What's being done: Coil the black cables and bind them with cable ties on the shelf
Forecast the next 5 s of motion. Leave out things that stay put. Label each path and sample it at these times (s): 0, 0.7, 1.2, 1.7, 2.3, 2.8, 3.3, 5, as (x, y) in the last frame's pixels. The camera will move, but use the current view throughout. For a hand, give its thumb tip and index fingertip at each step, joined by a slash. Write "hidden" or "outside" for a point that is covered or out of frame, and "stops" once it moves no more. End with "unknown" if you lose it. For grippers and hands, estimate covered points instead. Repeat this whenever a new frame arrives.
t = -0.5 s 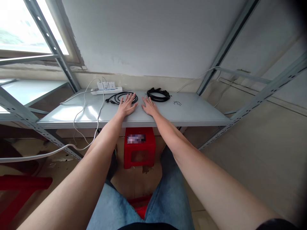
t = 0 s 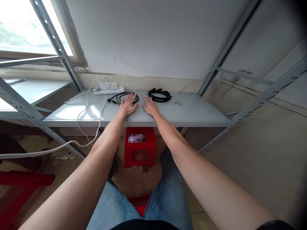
left hand: (138, 104)/(136, 94) (138, 103)/(136, 93) (138, 103)/(136, 94) (138, 104)/(136, 94) (137, 103)/(135, 94) (137, 103)/(134, 96) (136, 104)/(134, 97) (135, 105)/(135, 101)

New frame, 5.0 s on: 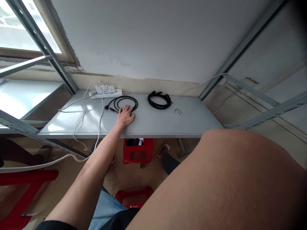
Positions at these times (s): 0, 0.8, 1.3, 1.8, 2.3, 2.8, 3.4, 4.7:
coiled black cable: (159, 100) (159, 100) (158, 99) (160, 91) (167, 83) (145, 86) (158, 84) (156, 101)
coiled black cable: (159, 101) (159, 101) (159, 101) (160, 93) (167, 85) (146, 89) (159, 86) (157, 101)

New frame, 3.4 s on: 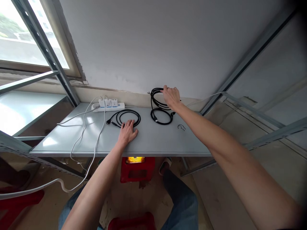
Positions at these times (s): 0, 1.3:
coiled black cable: (161, 100) (158, 115)
coiled black cable: (162, 102) (159, 116)
right hand: (158, 91)/(162, 90) (153, 116)/(156, 119)

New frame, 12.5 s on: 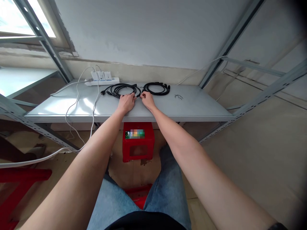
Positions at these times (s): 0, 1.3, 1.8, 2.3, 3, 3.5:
coiled black cable: (127, 91) (126, 91) (126, 91) (127, 91) (127, 91) (134, 88)
black twist tie: (139, 96) (142, 95) (155, 92) (179, 99) stops
left hand: (135, 98)/(135, 99) (135, 98)/(135, 99) (135, 98)/(135, 99) (136, 98)/(135, 100) (137, 97)/(135, 98) (141, 100)/(138, 102)
right hand: (142, 96)/(139, 98) (144, 93)/(143, 95) (156, 91)/(154, 91) (180, 97)/(180, 98) (143, 89)/(142, 98) (148, 92)/(146, 94)

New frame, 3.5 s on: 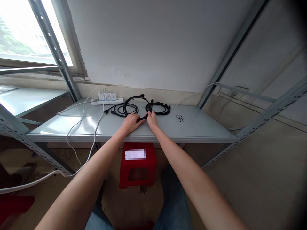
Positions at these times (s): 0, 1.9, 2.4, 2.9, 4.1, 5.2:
coiled black cable: (136, 108) (127, 112) (133, 106) (133, 106) (131, 111) (131, 110)
left hand: (143, 120)/(140, 121) (139, 105)/(138, 105) (139, 116)/(146, 108) (131, 124)/(131, 117) (137, 121)/(137, 120) (137, 120)/(137, 120)
right hand: (149, 112)/(148, 114) (138, 110)/(143, 116) (140, 109)/(142, 115) (141, 112)/(144, 116) (137, 111)/(143, 116) unknown

